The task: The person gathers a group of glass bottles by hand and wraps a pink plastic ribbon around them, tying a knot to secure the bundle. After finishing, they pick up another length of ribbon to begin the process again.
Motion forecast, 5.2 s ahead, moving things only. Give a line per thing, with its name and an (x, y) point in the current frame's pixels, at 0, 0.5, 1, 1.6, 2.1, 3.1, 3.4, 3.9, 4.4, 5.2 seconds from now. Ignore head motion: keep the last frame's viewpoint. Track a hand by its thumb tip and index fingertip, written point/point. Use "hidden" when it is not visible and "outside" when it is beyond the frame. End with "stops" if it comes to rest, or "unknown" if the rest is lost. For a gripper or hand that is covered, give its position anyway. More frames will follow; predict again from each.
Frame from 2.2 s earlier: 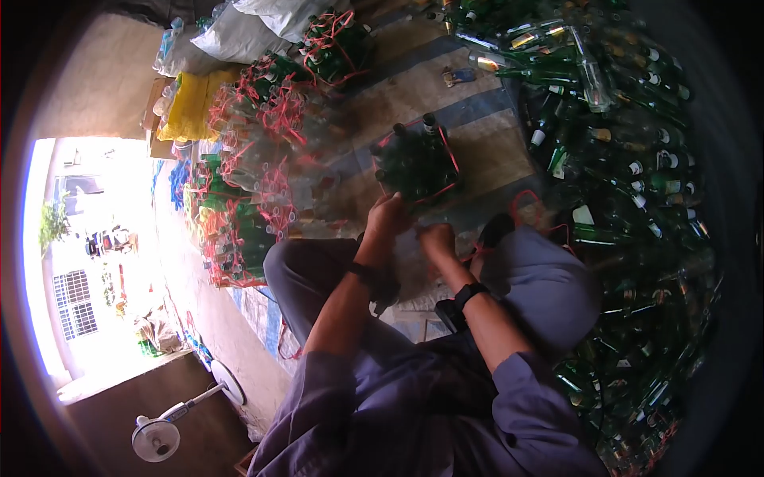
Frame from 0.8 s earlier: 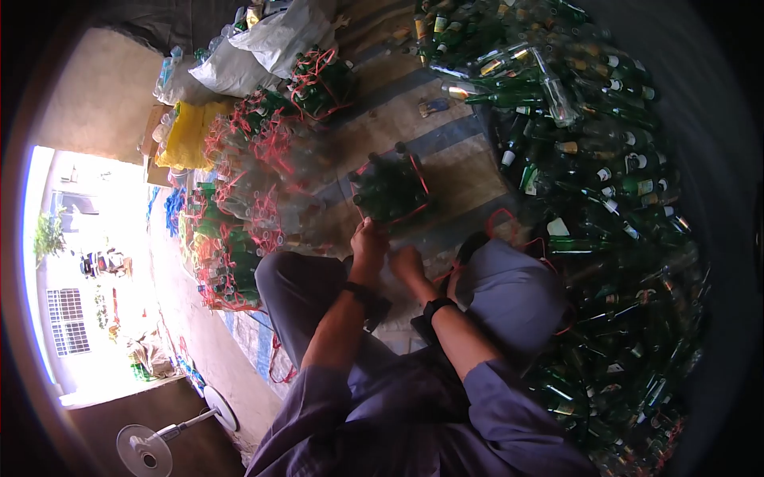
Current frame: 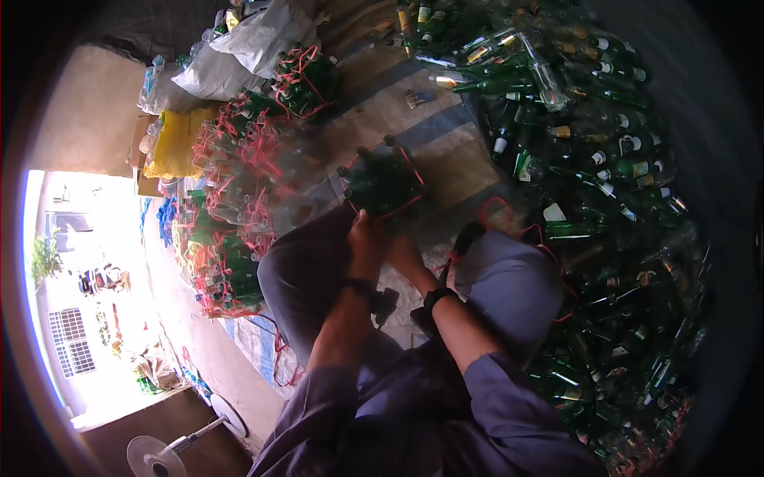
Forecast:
right hand: (378, 238)/(380, 236) (380, 245)/(383, 242) (380, 244)/(379, 242) (383, 245)/(383, 247) (383, 246)/(383, 243) (385, 247)/(387, 249) (386, 249)/(387, 250) (388, 249)/(390, 252) (388, 249)/(390, 251) (392, 256)/(393, 255)

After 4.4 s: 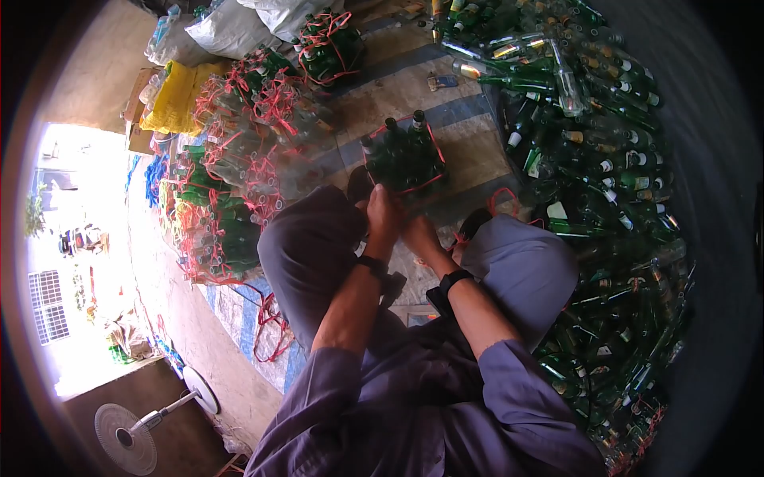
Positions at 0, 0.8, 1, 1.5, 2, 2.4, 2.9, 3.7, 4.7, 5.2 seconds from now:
pink plastic ribbon: (407, 191) (408, 192) (407, 192) (407, 191) (408, 190) (407, 190) (408, 191) (407, 192) (404, 228) (402, 229)
right hand: (401, 223)/(403, 225) (403, 231)/(403, 230) (402, 234)/(404, 235) (402, 235)/(403, 237) (402, 235)/(404, 236) (403, 234)/(403, 235) (405, 230)/(405, 232) (410, 236)/(410, 236) (403, 183)/(409, 180) (398, 183)/(408, 183)

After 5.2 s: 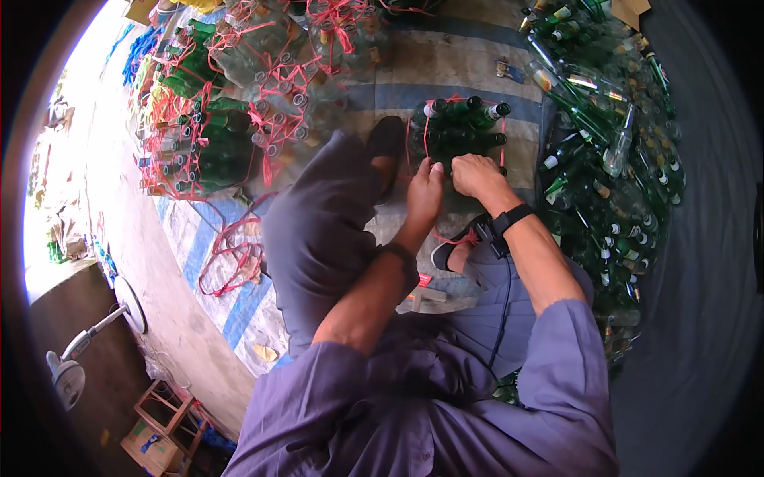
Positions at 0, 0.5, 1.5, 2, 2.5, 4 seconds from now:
pink plastic ribbon: (439, 217) (443, 212) (450, 192) stops
right hand: (456, 168)/(463, 171) (458, 179)/(460, 180) (472, 102)/(482, 103) (475, 102)/(474, 101) (461, 93)/(470, 93) (470, 125)/(477, 119)

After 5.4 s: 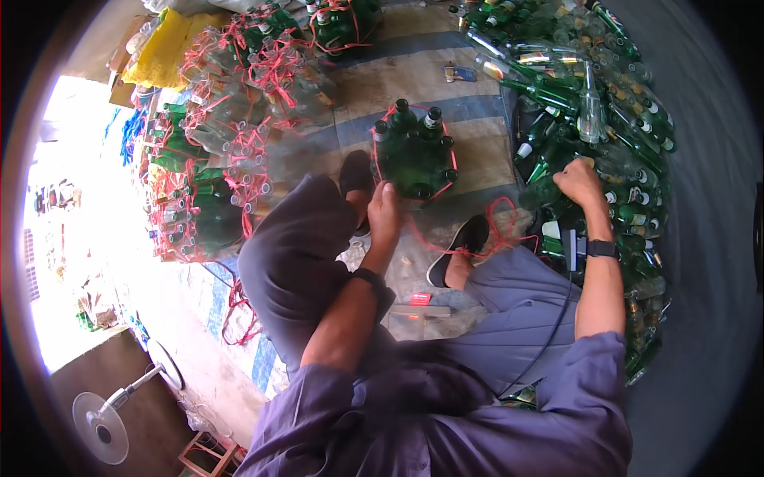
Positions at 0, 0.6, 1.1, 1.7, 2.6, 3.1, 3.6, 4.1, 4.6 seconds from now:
green glass bottle: (549, 188) (491, 133) (414, 159) (409, 165) (404, 164) hidden hidden hidden hidden
right hand: (562, 175)/(568, 175) (533, 110)/(541, 116) (427, 134)/(448, 139) (413, 155)/(430, 145) (413, 169)/(416, 164) (410, 180)/(417, 182) (410, 213)/(406, 208) (398, 206)/(389, 215) (407, 212)/(403, 222)

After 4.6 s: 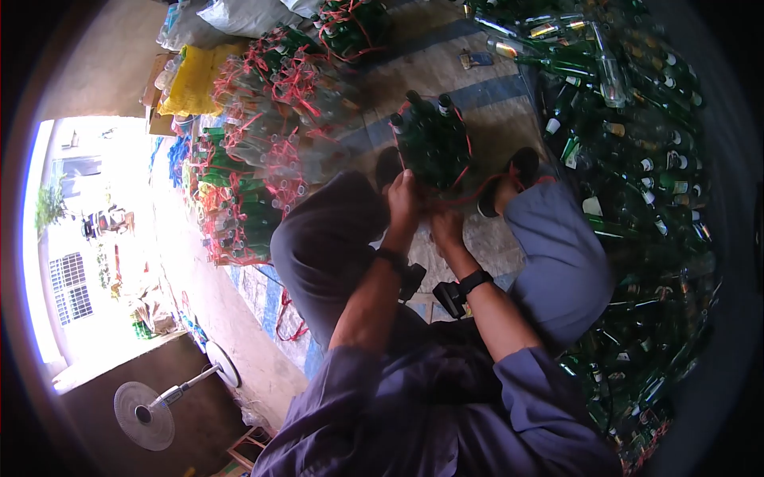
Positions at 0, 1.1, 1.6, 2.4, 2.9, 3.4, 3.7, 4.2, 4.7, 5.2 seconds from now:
pink plastic ribbon: (437, 203) (441, 196) (438, 200) (445, 201) (451, 183) (453, 174) (458, 174) (462, 173) stops
left hand: (406, 168)/(418, 173) (406, 146)/(387, 141) (418, 135)/(410, 133) (414, 138)/(411, 134) (413, 138)/(410, 133) (411, 139)/(408, 132) (411, 137)/(408, 131) (414, 140)/(406, 129) (456, 177)/(462, 164) (452, 181)/(464, 160)
right hand: (430, 198)/(428, 208) (421, 203)/(421, 206) (423, 206)/(427, 214) (435, 208)/(437, 215) (445, 189)/(452, 193) (455, 172)/(460, 179) (459, 174)/(461, 177) (459, 171)/(454, 174) (451, 175)/(464, 166) (456, 169)/(465, 165)

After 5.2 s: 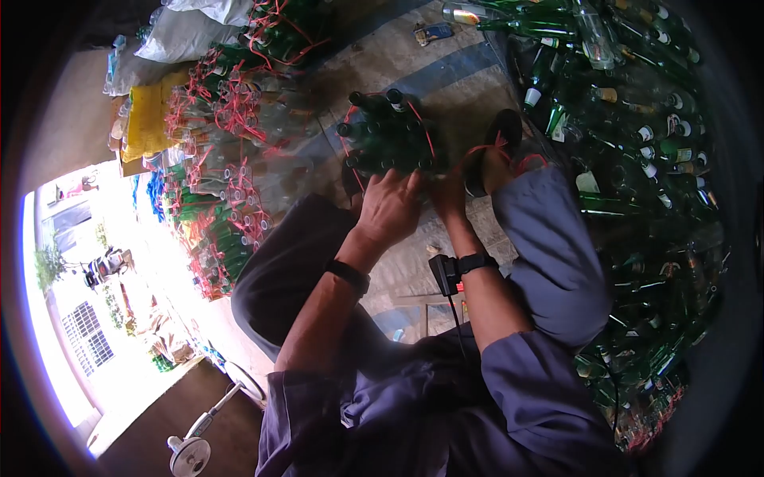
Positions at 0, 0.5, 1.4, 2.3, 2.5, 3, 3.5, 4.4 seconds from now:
pink plastic ribbon: (434, 176) (433, 174) (412, 183) (421, 190) (424, 191) (426, 193) (428, 197) (415, 201)
left hand: (415, 197)/(424, 170) (410, 192)/(426, 175) (385, 151)/(388, 147) (423, 202)/(407, 150) (427, 192)/(400, 148) (416, 186)/(398, 153) (411, 184)/(397, 154) (445, 240)/(449, 224)
right hand: (422, 173)/(433, 165) (419, 183)/(424, 186) (419, 176)/(420, 186) (431, 185)/(434, 200) (433, 190)/(439, 204) (440, 194)/(450, 209) (440, 198)/(452, 211) (457, 205)/(461, 210)

